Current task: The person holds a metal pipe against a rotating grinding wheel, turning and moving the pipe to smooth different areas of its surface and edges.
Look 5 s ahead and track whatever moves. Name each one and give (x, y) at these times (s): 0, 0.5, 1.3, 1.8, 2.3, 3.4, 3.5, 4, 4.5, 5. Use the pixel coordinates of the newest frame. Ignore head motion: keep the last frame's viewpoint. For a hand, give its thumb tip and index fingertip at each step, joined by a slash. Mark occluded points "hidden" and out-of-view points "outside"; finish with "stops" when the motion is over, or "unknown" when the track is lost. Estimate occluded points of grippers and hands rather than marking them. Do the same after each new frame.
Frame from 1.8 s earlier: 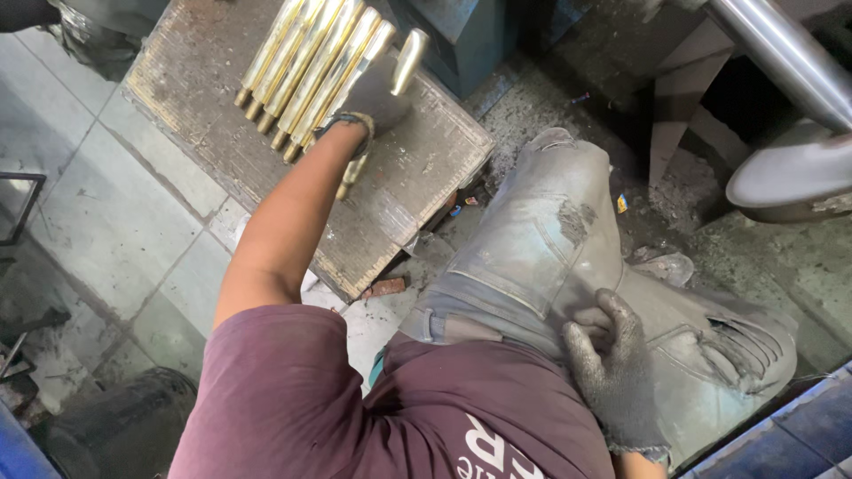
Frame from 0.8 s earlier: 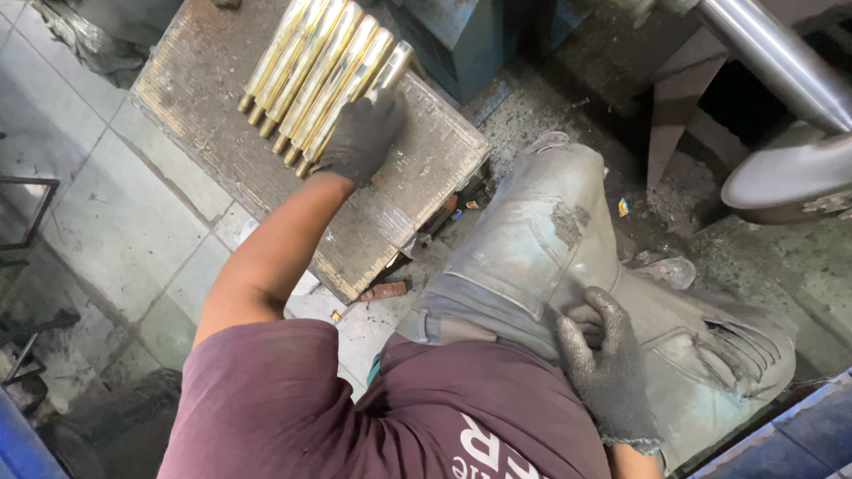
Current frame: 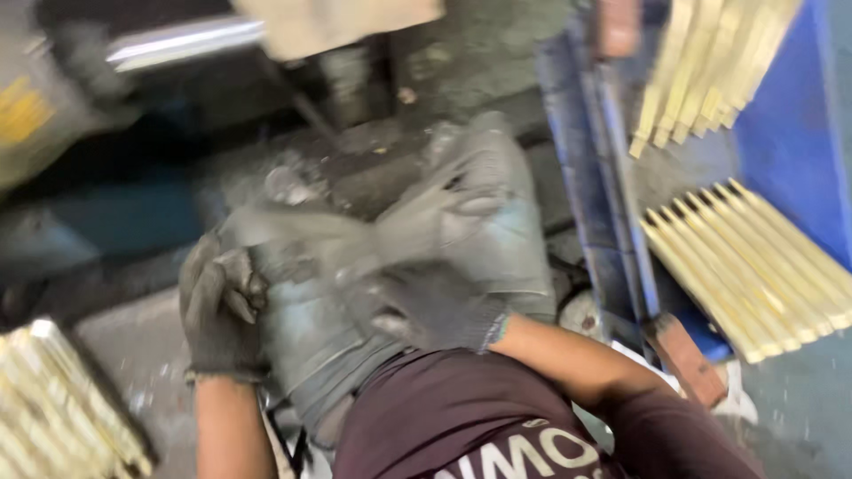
brass L-shaped pipe: (765, 266) (765, 266) outside (614, 242) (534, 248) (411, 216) (402, 209) (390, 179) (422, 171) (460, 171)
left hand: (211, 273)/(215, 244) (399, 173)/(412, 162) (429, 186)/(457, 191) (614, 280)/(675, 215) (505, 262)/(519, 212) (440, 173)/(445, 165) (421, 162)/(426, 156) (399, 123)/(414, 134) (434, 127)/(443, 127) (474, 130)/(477, 133)
right hand: (380, 326)/(371, 286) (811, 187)/outside outside (696, 262)/(711, 270) (579, 266)/(639, 208) (522, 146)/(511, 135) (498, 131)/(486, 120) (471, 109)/(456, 118) (500, 109)/(503, 118) (538, 116)/(541, 113)

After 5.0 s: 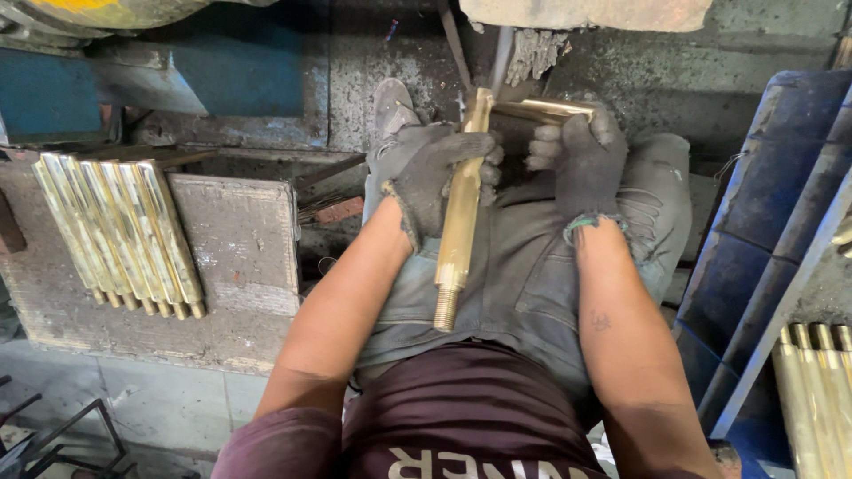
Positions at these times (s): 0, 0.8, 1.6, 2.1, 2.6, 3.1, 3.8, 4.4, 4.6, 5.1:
brass L-shaped pipe: (465, 193) (521, 254) (655, 280) (642, 148) (627, 133) (592, 125) (565, 124) (627, 200) (628, 192) (608, 160)
left hand: (487, 141)/(491, 142) (555, 263)/(570, 179) (469, 234)/(504, 213) (500, 123)/(510, 136) (490, 120)/(498, 125) (472, 108)/(484, 121) (446, 114)/(456, 121) (486, 114)/(509, 117) (496, 116)/(510, 113) (488, 104)/(502, 116)
right hand: (571, 118)/(575, 114) (645, 215)/(598, 182) (637, 238)/(641, 245) (640, 121)/(631, 124) (625, 121)/(620, 120) (578, 115)/(590, 103) (555, 125)/(574, 102) (581, 199)/(589, 192) (587, 184)/(595, 182) (562, 165)/(574, 143)

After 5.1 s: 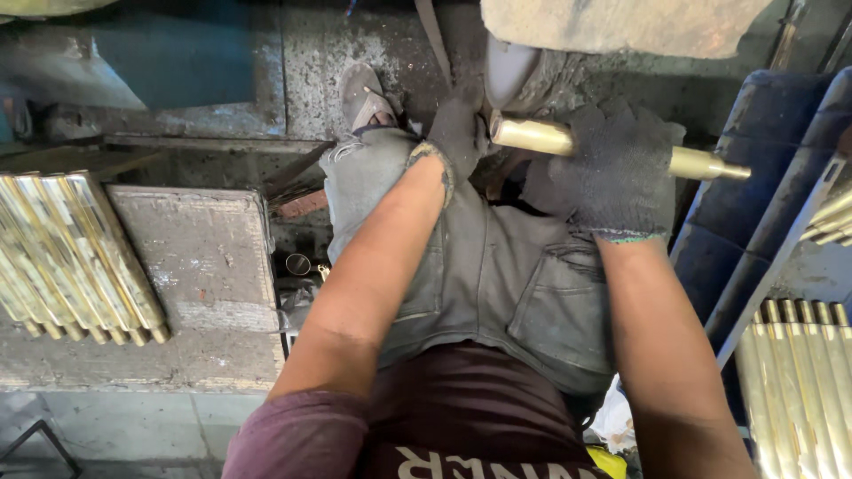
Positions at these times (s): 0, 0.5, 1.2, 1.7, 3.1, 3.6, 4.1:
brass L-shaped pipe: (606, 149) (602, 143) (615, 365) (612, 336) (729, 309) (647, 273) (516, 165)
left hand: (476, 84)/(491, 97) (477, 94)/(488, 117) (537, 218)/(555, 164) (522, 199)/(546, 149) (452, 175)/(469, 162) (462, 198)/(468, 182) (397, 152)/(407, 158)
right hand: (564, 155)/(578, 133) (567, 152)/(567, 133) (547, 362)/(568, 323) (553, 325)/(568, 301) outside (804, 303)/(727, 281) outside

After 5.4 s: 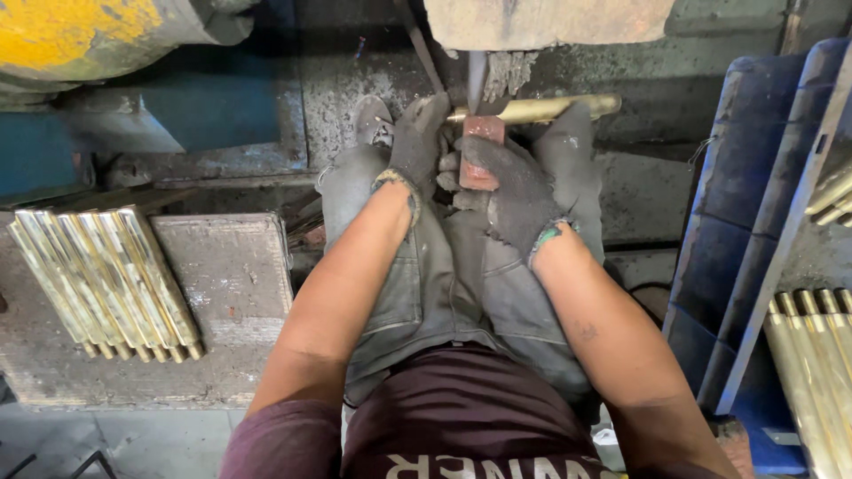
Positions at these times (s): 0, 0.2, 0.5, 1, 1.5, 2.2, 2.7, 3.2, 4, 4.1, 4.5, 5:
brass L-shaped pipe: (532, 110) (537, 105) (545, 106) (526, 144) (550, 208) (575, 131) (565, 121) (567, 107) (562, 142) (564, 140) (565, 131) (484, 127)
reddish polishing compound bar: (482, 152) (481, 150) (510, 155) outside outside outside outside outside outside outside outside hidden
left hand: (442, 98)/(451, 104) (443, 93)/(453, 104) (445, 88)/(453, 106) (415, 131)/(423, 138) (382, 169)/(403, 182) (450, 92)/(463, 119) (453, 87)/(463, 103) (450, 79)/(458, 96) (428, 107)/(443, 117) (430, 106)/(445, 120) (443, 95)/(455, 118) (369, 100)/(386, 110)
right hand: (474, 144)/(461, 145) (475, 142)/(460, 140) (499, 164)/(496, 120) (831, 31)/outside (612, 242)/(659, 180) (665, 120)/(664, 118) (630, 136)/(640, 129) (626, 132)/(628, 127) (635, 132)/(647, 126) (639, 125)/(649, 120) (636, 120)/(646, 112) (560, 123)/(565, 110)

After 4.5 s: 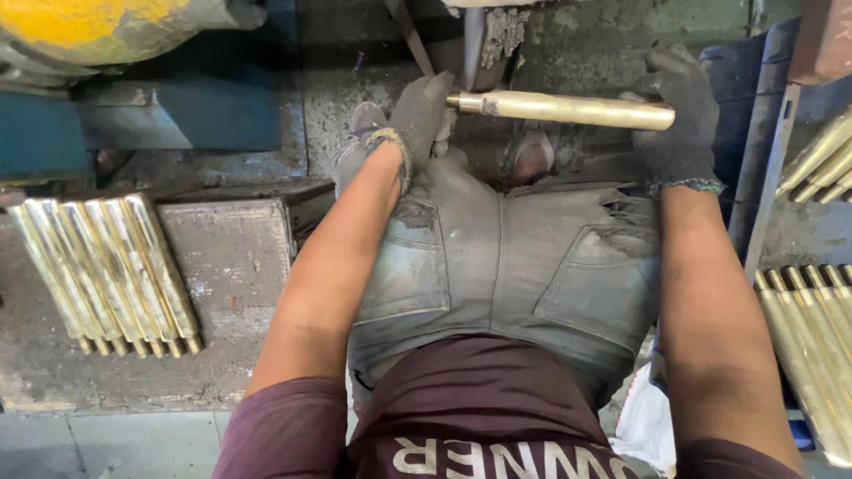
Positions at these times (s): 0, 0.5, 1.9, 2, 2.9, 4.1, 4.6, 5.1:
brass L-shaped pipe: (562, 109) (485, 106) (490, 105) (509, 107) (488, 107) (539, 109) (470, 107) (539, 106)
left hand: (446, 73)/(457, 97) (376, 78)/(391, 89) (380, 71)/(393, 84) (400, 73)/(413, 87) (381, 75)/(395, 87) (433, 77)/(444, 93) (363, 76)/(375, 89) (433, 74)/(443, 94)
right hand: (628, 100)/(638, 91) (557, 103)/(562, 90) (544, 122)/(564, 112) (567, 119)/(581, 114) (544, 127)/(562, 116) (588, 131)/(603, 117) (527, 129)/(548, 114) (594, 129)/(591, 117)

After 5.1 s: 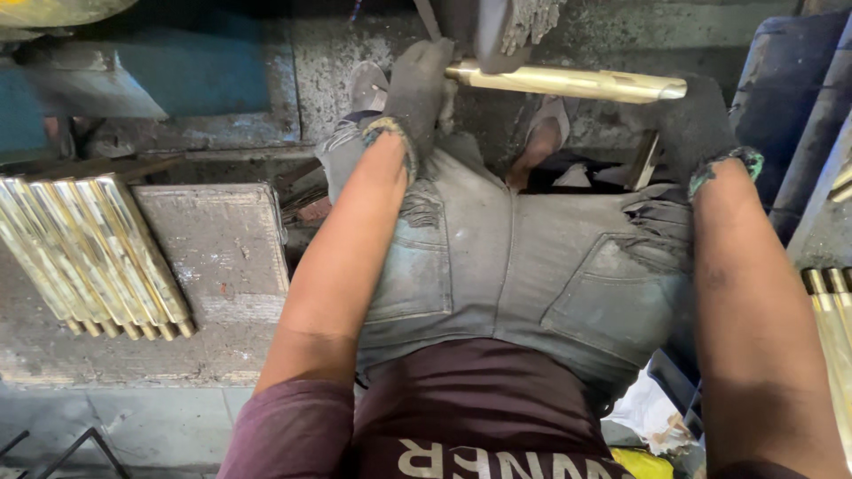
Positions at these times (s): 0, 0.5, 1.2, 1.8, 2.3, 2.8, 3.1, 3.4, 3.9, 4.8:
brass L-shaped pipe: (567, 82) (504, 79) (502, 79) (563, 83) (517, 76) (500, 76) (551, 163) (574, 227) (542, 130) (565, 79)
reddish polishing compound bar: hidden hidden hidden hidden hidden hidden hidden outside outside (526, 138)
left hand: (446, 39)/(456, 64) (385, 40)/(400, 56) (382, 44)/(394, 61) (448, 42)/(456, 65) (400, 41)/(411, 60) (358, 43)/(376, 58) (339, 97)/(366, 96) (376, 154)/(386, 153) (394, 98)/(410, 110) (450, 48)/(459, 66)
right hand: (628, 112)/(625, 95) (583, 117)/(579, 103) (592, 117)/(572, 111) (638, 106)/(631, 108) (600, 96)/(590, 101) (575, 92)/(578, 91) (637, 154)/(673, 152) (669, 202)/(724, 203) outside (486, 158)/(512, 94)

